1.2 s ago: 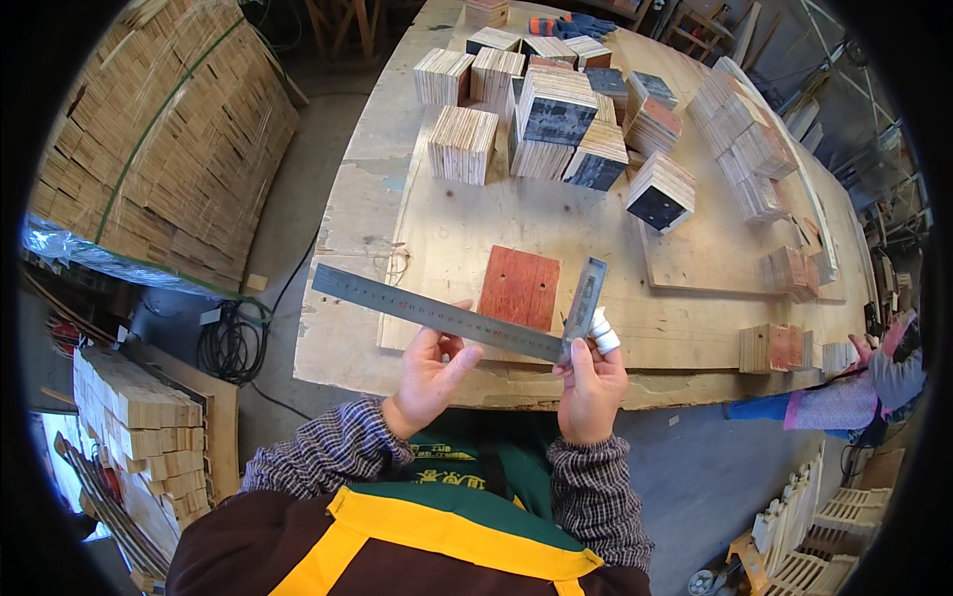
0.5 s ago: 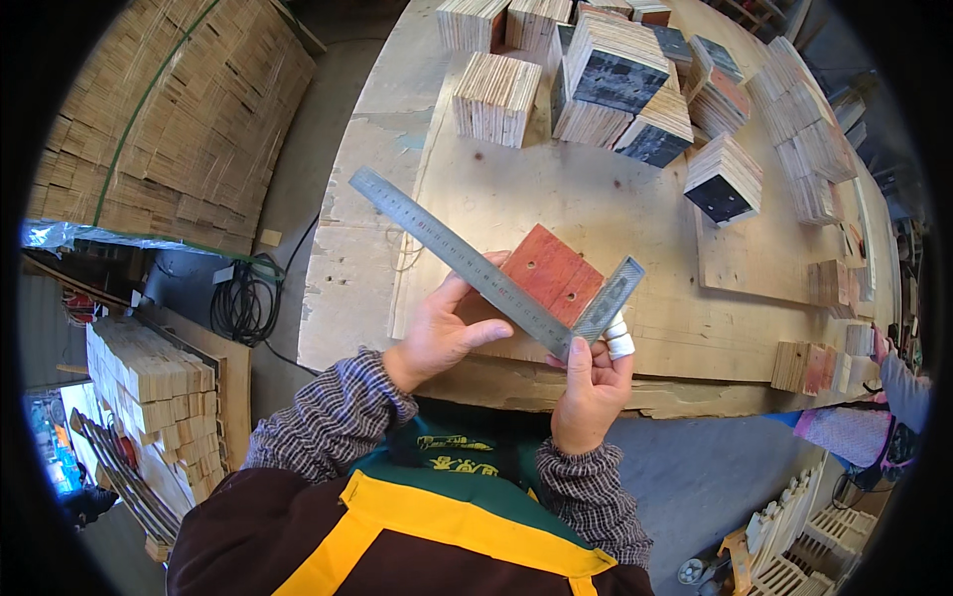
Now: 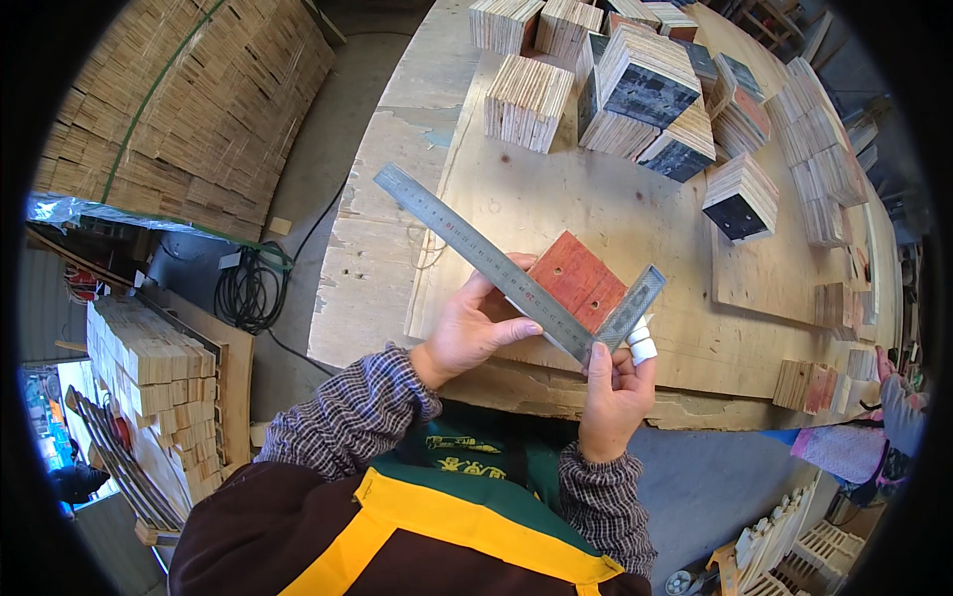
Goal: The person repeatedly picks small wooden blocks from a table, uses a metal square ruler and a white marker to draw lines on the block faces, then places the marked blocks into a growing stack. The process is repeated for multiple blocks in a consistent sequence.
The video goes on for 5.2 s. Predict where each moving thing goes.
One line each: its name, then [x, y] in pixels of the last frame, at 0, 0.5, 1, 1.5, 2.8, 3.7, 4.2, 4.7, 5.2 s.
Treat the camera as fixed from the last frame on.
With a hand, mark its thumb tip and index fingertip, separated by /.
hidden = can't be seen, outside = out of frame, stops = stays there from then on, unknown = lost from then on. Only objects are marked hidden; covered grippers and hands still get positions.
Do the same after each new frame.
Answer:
green pencil: hidden hidden hidden [647, 369] [616, 337] [604, 305] [597, 302] [648, 338] [625, 309]
left hand: [540, 330]/[536, 263] [538, 331]/[535, 263] [549, 311]/[535, 260] stops
right hand: [596, 348]/[629, 320] [596, 346]/[627, 321] [611, 356]/[646, 332] [667, 362]/[681, 327] [630, 321]/[630, 292] [619, 278]/[611, 253] [615, 280]/[608, 258] [657, 311]/[648, 280] [622, 283]/[611, 255]

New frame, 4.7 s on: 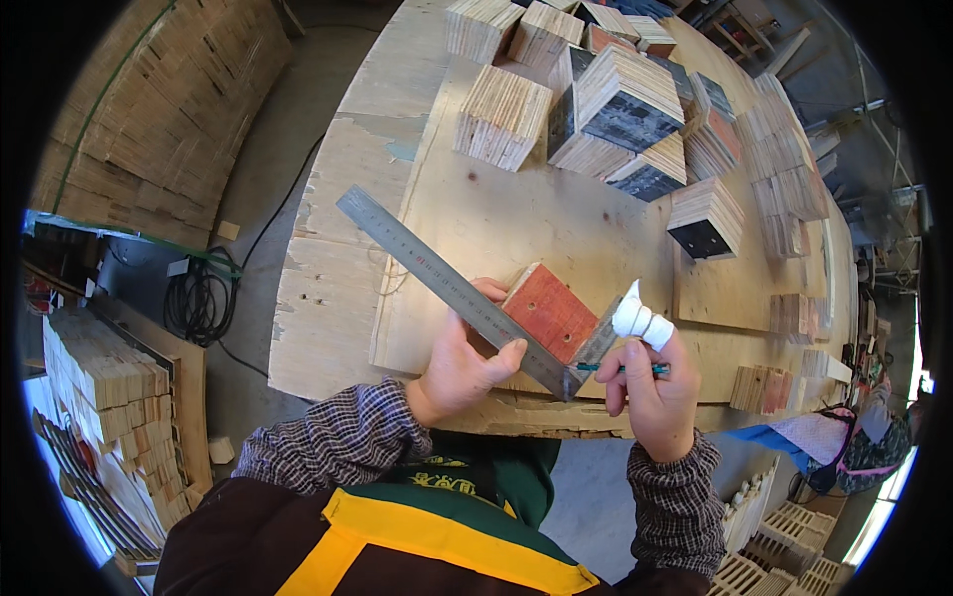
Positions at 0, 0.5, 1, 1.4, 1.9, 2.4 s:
metal try square ruler: [468, 301] [469, 304] [475, 306] [434, 417] [353, 330] [355, 324]
red-faced plywood block with two holes: [548, 311] [543, 306] [547, 311] [536, 335] [536, 335] [522, 294]
green pencil: [619, 368] [600, 342] [639, 326] hidden hidden hidden
left hand: [524, 347]/[506, 295] [522, 347]/[503, 293] [518, 340]/[499, 279] [460, 443]/[489, 405] [346, 306]/[372, 297] [345, 303]/[371, 301]
right hand: [629, 342]/[620, 312] [598, 318]/[586, 289] [653, 314]/[651, 280] [649, 461]/[671, 447] [528, 399]/[598, 361] [498, 322]/[585, 277]

